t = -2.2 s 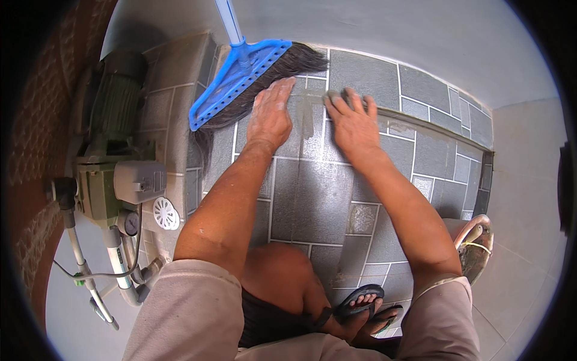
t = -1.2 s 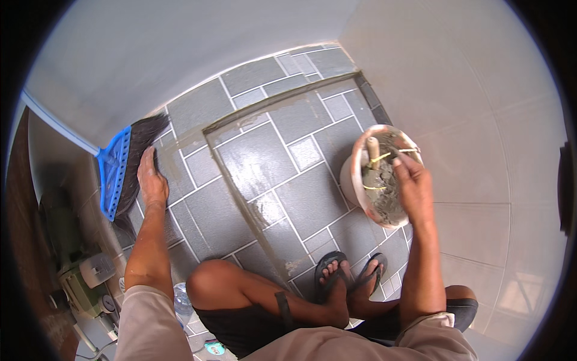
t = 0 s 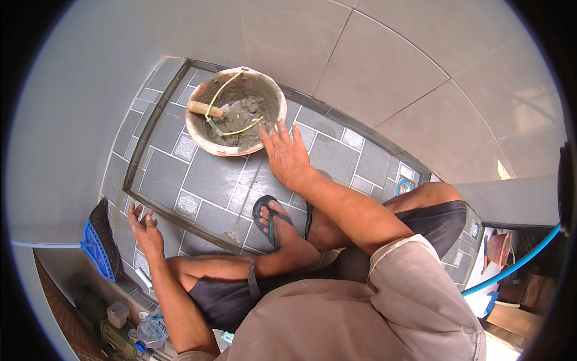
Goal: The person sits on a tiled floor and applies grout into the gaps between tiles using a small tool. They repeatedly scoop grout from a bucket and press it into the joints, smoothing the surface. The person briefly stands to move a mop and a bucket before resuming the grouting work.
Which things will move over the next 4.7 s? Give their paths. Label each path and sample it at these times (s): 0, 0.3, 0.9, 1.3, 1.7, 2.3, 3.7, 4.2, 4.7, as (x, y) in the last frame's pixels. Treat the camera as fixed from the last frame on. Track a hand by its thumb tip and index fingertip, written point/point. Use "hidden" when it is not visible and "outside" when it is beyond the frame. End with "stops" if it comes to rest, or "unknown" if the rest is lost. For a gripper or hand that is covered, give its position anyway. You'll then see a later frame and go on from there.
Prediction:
small grout-covered spreading tool: (270, 128) (268, 139) (295, 134) (277, 130) (272, 134) (276, 129) hidden hidden (338, 57)
left hand: (147, 219)/(131, 204) (144, 215)/(126, 201) (139, 218)/(121, 208) (122, 253)/(114, 249) (142, 253)/(147, 255) (159, 242)/(149, 238) (158, 237)/(158, 231) (169, 225)/(168, 222) (162, 247)/(162, 243)
right hand: (271, 150)/(262, 126) (271, 162)/(259, 138) (284, 160)/(282, 132) (282, 161)/(271, 132) (279, 149)/(269, 127) (278, 142)/(272, 127) (353, 50)/(354, 47) (343, 52)/(343, 51) (341, 59)/(337, 59)

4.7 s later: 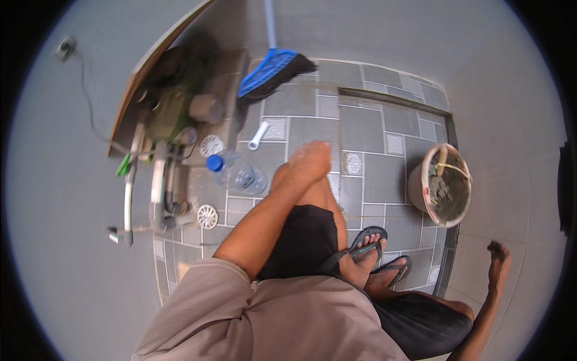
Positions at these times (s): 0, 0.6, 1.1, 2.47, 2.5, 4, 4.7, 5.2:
small grout-covered spreading tool: (495, 247) (492, 257) (469, 227) hidden hidden (333, 101) (337, 107) (336, 132)
left hand: (323, 158)/(323, 156) (309, 149)/(305, 137) (294, 120)/(291, 104) (291, 124)/(290, 109) stops
right hand: (494, 250)/(493, 246) (490, 260)/(490, 255) (466, 239)/(466, 223) (337, 106)/(336, 102) (336, 105)/(335, 102) (338, 107)/(333, 99) (337, 115)/(335, 104) (340, 140)/(337, 130)

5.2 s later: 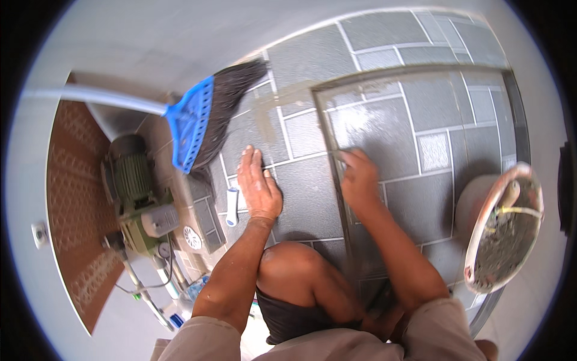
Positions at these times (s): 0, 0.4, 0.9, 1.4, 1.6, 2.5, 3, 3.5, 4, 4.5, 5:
small grout-covered spreading tool: (338, 155) (316, 84) (276, 122) (283, 126) (279, 135) (348, 81) (491, 223) (507, 237) (483, 226) (484, 229) (463, 285)
left hand: (266, 172)/(258, 151) (270, 172)/(258, 148) (269, 171)/(257, 147) (272, 170)/(258, 145) (271, 170)/(258, 144) (271, 170)/(259, 144) (264, 166)/(256, 143) (259, 161)/(252, 141) (252, 164)/(247, 146) (255, 167)/(250, 145) (254, 162)/(249, 143)
right hand: (348, 167)/(339, 151) (325, 102)/(314, 85) (292, 136)/(271, 126) (297, 145)/(281, 131) (294, 152)/(276, 140) (354, 102)/(344, 85) (483, 234)/(483, 223) (504, 251)/(501, 240) (482, 242)/(477, 234) (480, 245)/(481, 244) (470, 291)/(467, 283)

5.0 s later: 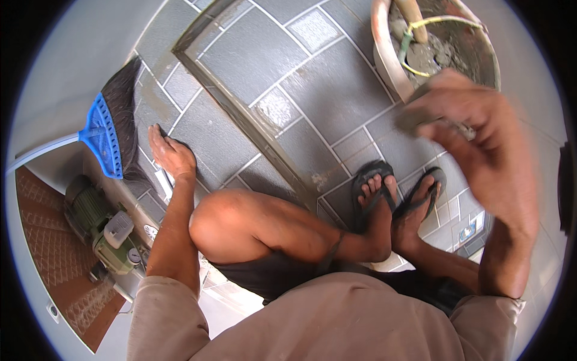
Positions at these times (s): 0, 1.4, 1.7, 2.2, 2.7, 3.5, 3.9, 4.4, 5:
small grout-covered spreading tool: (412, 120) (229, 97) (225, 89) (217, 91) (257, 116) (220, 92) (217, 91) (268, 140) (216, 87)
right hand: (429, 125)/(415, 116) (234, 102)/(234, 96) (234, 96)/(226, 87) (232, 96)/(219, 91) (268, 124)/(250, 115) (235, 103)/(220, 84) (237, 100)/(217, 81) (284, 148)/(264, 122) (233, 101)/(228, 68)

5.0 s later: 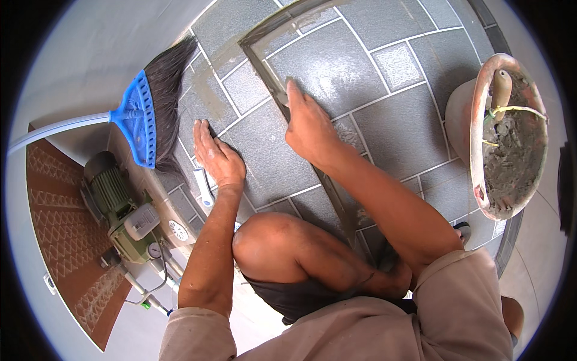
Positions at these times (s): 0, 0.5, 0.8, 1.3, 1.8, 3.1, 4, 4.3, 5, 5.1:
small grout-covered spreading tool: (282, 97) (273, 83) (270, 71) (281, 80) (265, 83) (267, 83) (259, 68) (264, 78) (283, 100) (280, 95)
right hand: (298, 117)/(298, 78) (286, 103)/(290, 66) (288, 87)/(281, 54) (300, 106)/(293, 70) (286, 103)/(277, 69) (280, 90)/(263, 77) (271, 72)/(260, 64) (276, 83)/(262, 76) (300, 114)/(280, 99) (299, 115)/(279, 98)

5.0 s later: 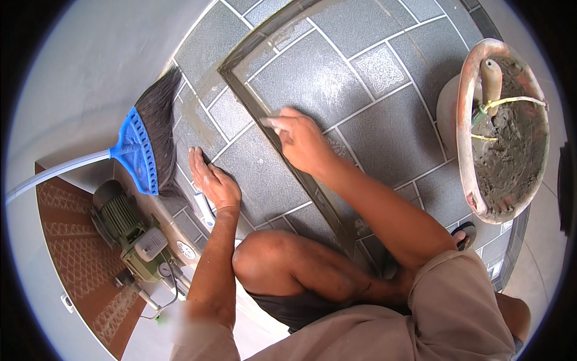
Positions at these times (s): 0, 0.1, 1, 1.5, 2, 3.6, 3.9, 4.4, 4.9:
small grout-covered spreading tool: (268, 122) (264, 118) (441, 148) (484, 145) (468, 145) (261, 109) (265, 105) (273, 127) (262, 95)
right hand: (286, 134)/(265, 121) (284, 135)/(263, 121) (456, 163)/(445, 153) (492, 167)/(478, 156) (473, 158)/(463, 151) (265, 118)/(259, 110) (271, 113)/(262, 105) (283, 132)/(269, 123) (261, 95)/(247, 78)

